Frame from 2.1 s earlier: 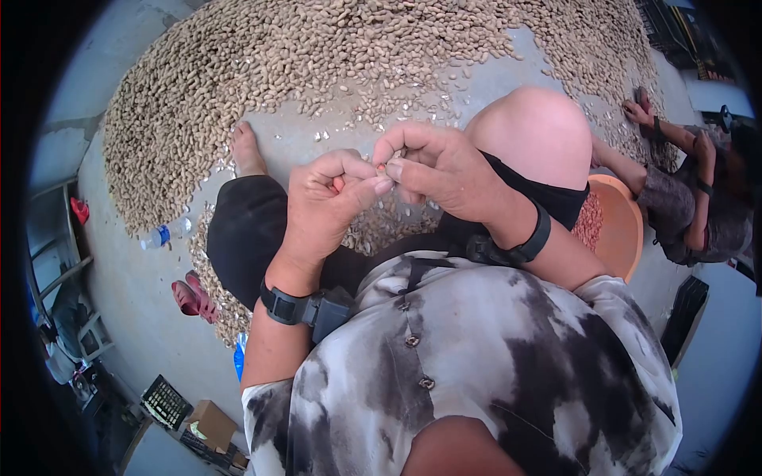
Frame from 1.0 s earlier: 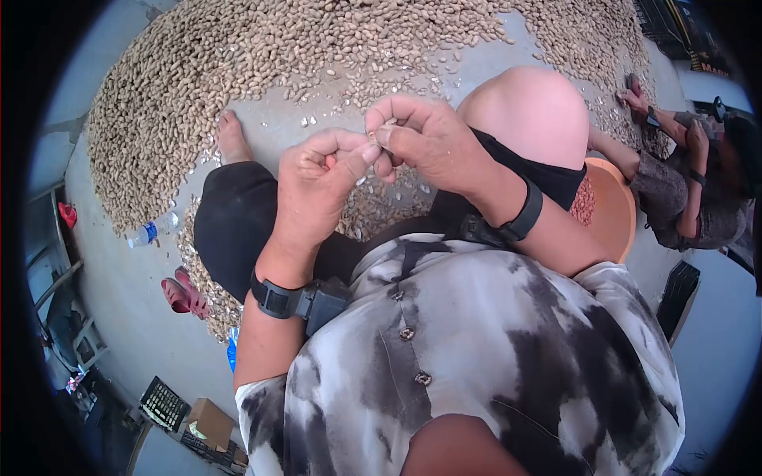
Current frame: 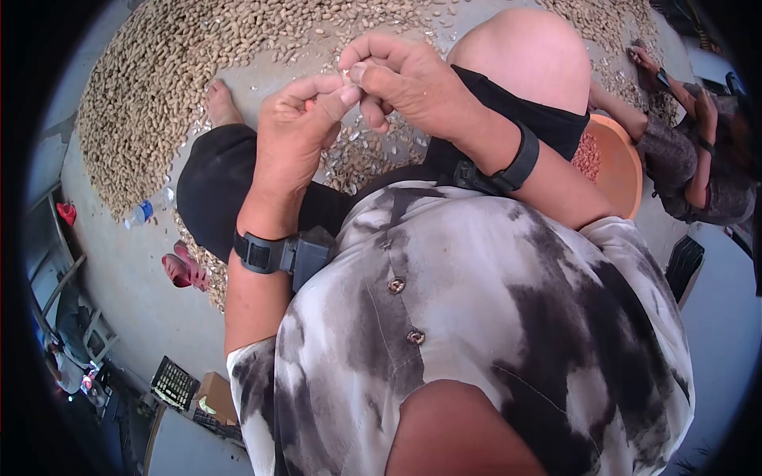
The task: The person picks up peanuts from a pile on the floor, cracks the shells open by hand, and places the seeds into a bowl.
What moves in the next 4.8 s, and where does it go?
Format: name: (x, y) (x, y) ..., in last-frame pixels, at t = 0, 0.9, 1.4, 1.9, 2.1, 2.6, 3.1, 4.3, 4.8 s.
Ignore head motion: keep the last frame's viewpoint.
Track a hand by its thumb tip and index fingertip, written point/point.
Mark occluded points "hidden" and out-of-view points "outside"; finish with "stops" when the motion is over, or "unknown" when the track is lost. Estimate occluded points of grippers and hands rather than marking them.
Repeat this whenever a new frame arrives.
peanut in shell: (349, 79) (342, 66) (350, 80) (353, 69) (349, 67) (367, 86) (344, 80) (356, 79) (355, 85)
handful of red peanut seeds: hidden hidden hidden hidden hidden hidden (327, 123) (299, 109) hidden
left hand: (350, 91)/(358, 84) (341, 76)/(356, 76) (355, 90)/(369, 109) (346, 75)/(362, 101) (342, 74)/(358, 104) (357, 90)/(376, 117) (330, 78)/(359, 99) (349, 97)/(348, 90) (344, 93)/(348, 93)
right hand: (356, 73)/(343, 77) (359, 60)/(343, 64) (356, 73)/(342, 80) (361, 74)/(345, 77) (359, 66)/(348, 73) (364, 52)/(361, 62) (361, 79)/(347, 55) (362, 85)/(347, 79) (364, 93)/(353, 83)

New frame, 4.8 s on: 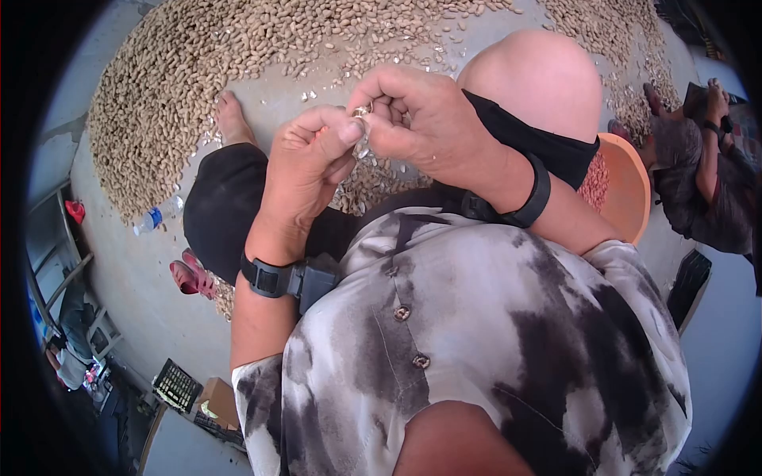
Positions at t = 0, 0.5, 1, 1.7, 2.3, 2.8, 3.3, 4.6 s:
peanut in shell: (361, 117) (361, 100) (344, 101) (342, 120) (342, 113) (335, 103) (334, 103) (337, 96)
left hand: (350, 124)/(354, 125) (350, 107)/(361, 114) (335, 103)/(364, 103) (332, 113)/(351, 119) (328, 117)/(345, 128) (324, 107)/(340, 125) (325, 109)/(348, 107) (326, 98)/(344, 106)
right hand: (370, 126)/(359, 115) (355, 110)/(358, 102) (389, 71)/(382, 89) (360, 124)/(348, 107) (345, 111)/(334, 104) (342, 102)/(330, 96) (339, 101)/(328, 92) (346, 94)/(332, 86)

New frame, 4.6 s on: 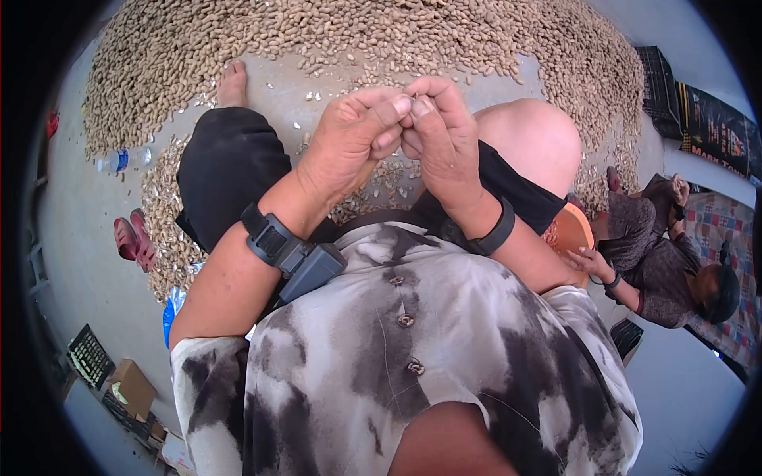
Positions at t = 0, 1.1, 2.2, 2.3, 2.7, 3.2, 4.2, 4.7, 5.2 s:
handful of red peanut seeds: hidden hidden (424, 114) (429, 110) (477, 122) (464, 126) hidden hidden hidden
left hand: (403, 99)/(412, 112) (365, 101)/(385, 94) (409, 60)/(469, 63) (449, 71)/(503, 63) (473, 84)/(502, 48) (441, 131)/(453, 112) (283, 101)/(293, 100) (289, 134)/(289, 141) (202, 199)/(211, 196)
right hand: (420, 103)/(407, 92) (384, 187)/(384, 180) (447, 64)/(453, 73) (453, 67)/(463, 80) (528, 80)/(461, 51) (538, 84)/(425, 56) (597, 264)/(588, 258) (553, 256)/(542, 253) (500, 348)/(492, 348)

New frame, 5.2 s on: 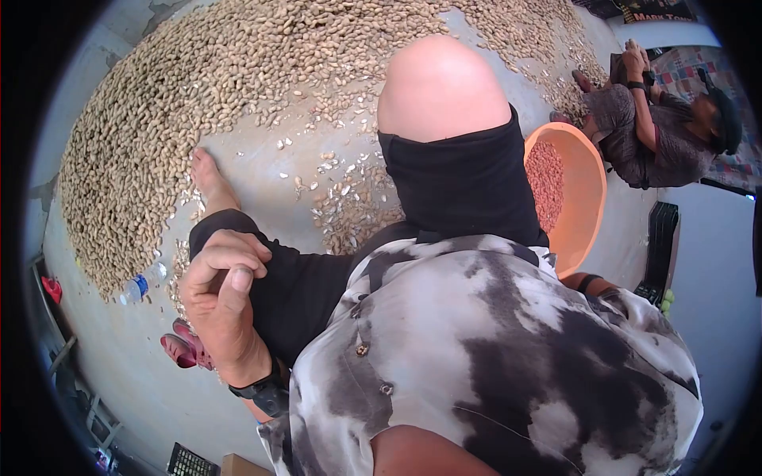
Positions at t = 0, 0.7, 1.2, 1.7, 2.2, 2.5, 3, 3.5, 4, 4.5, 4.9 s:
peanut in shell: hidden hidden hidden hidden (377, 56) (369, 59) (370, 58) (370, 67) (357, 73) (340, 70) (335, 77)
left hand: (249, 272)/(254, 267) (200, 216)/(231, 224) (186, 23)/(176, 38) (324, 34)/(331, 42) (358, 67)/(357, 71) (370, 64)/(367, 64) (372, 63)/(371, 65) (374, 73)/(370, 76) (361, 76)/(360, 83) (339, 76)/(341, 77) (335, 81)/(336, 82)
right hand: (558, 280)/(550, 284) (574, 92)/(562, 97) (398, 97)/(390, 95) (390, 98)/(386, 92) (379, 52)/(368, 60) (373, 55)/(361, 64) (375, 52)/(368, 59) (375, 63)/(367, 68) (359, 70)/(357, 74) (345, 62)/(338, 72) (336, 69)/(331, 80)

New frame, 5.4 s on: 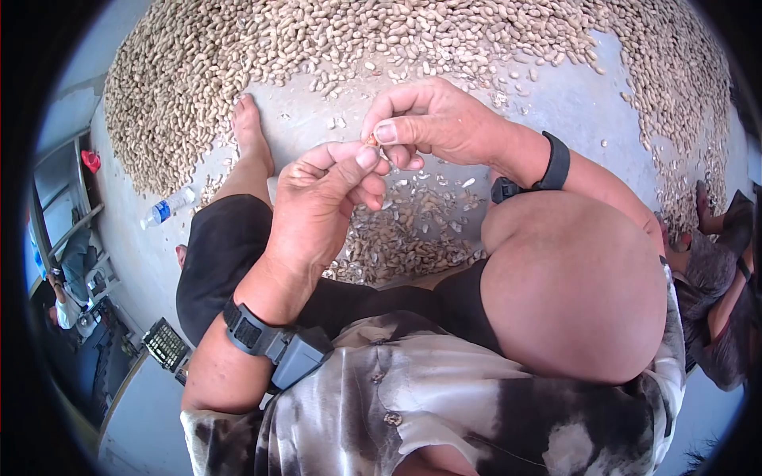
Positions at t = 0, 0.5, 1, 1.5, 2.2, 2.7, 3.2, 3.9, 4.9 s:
peanut in shell: (374, 143) (379, 137) (358, 134) (391, 183) (386, 160) (398, 165) (402, 156) (377, 149) (355, 144)
left hand: (365, 154)/(376, 154) (360, 145)/(382, 141) (350, 143)/(363, 133) (392, 191)/(386, 184) (373, 165)/(384, 161) (383, 170)/(393, 167) (386, 161)/(394, 162) (367, 158)/(375, 156) (345, 146)/(355, 144)
right hand: (377, 129)/(367, 142) (384, 122)/(374, 132) (397, 169)/(384, 177) (392, 138)/(367, 171) (400, 164)/(373, 149) (412, 171)/(394, 164) (407, 160)/(397, 161) (385, 153)/(373, 158) (371, 165)/(367, 183)

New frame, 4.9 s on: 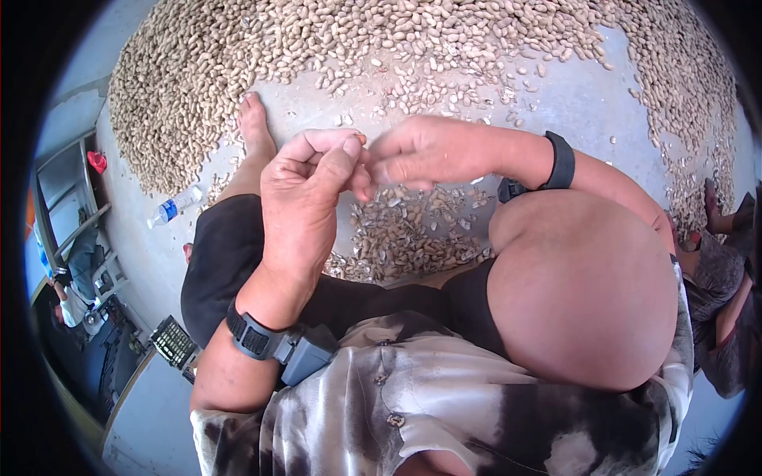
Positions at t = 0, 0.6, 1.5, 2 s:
peanut in shell: (361, 139) (385, 161) (378, 149) hidden
left hand: (350, 141)/(360, 140) (381, 168)/(375, 171) (377, 156)/(377, 155) (386, 197)/(372, 195)
right hand: (378, 161)/(373, 179) (377, 145)/(391, 178) (377, 168)/(378, 175) (410, 195)/(385, 200)

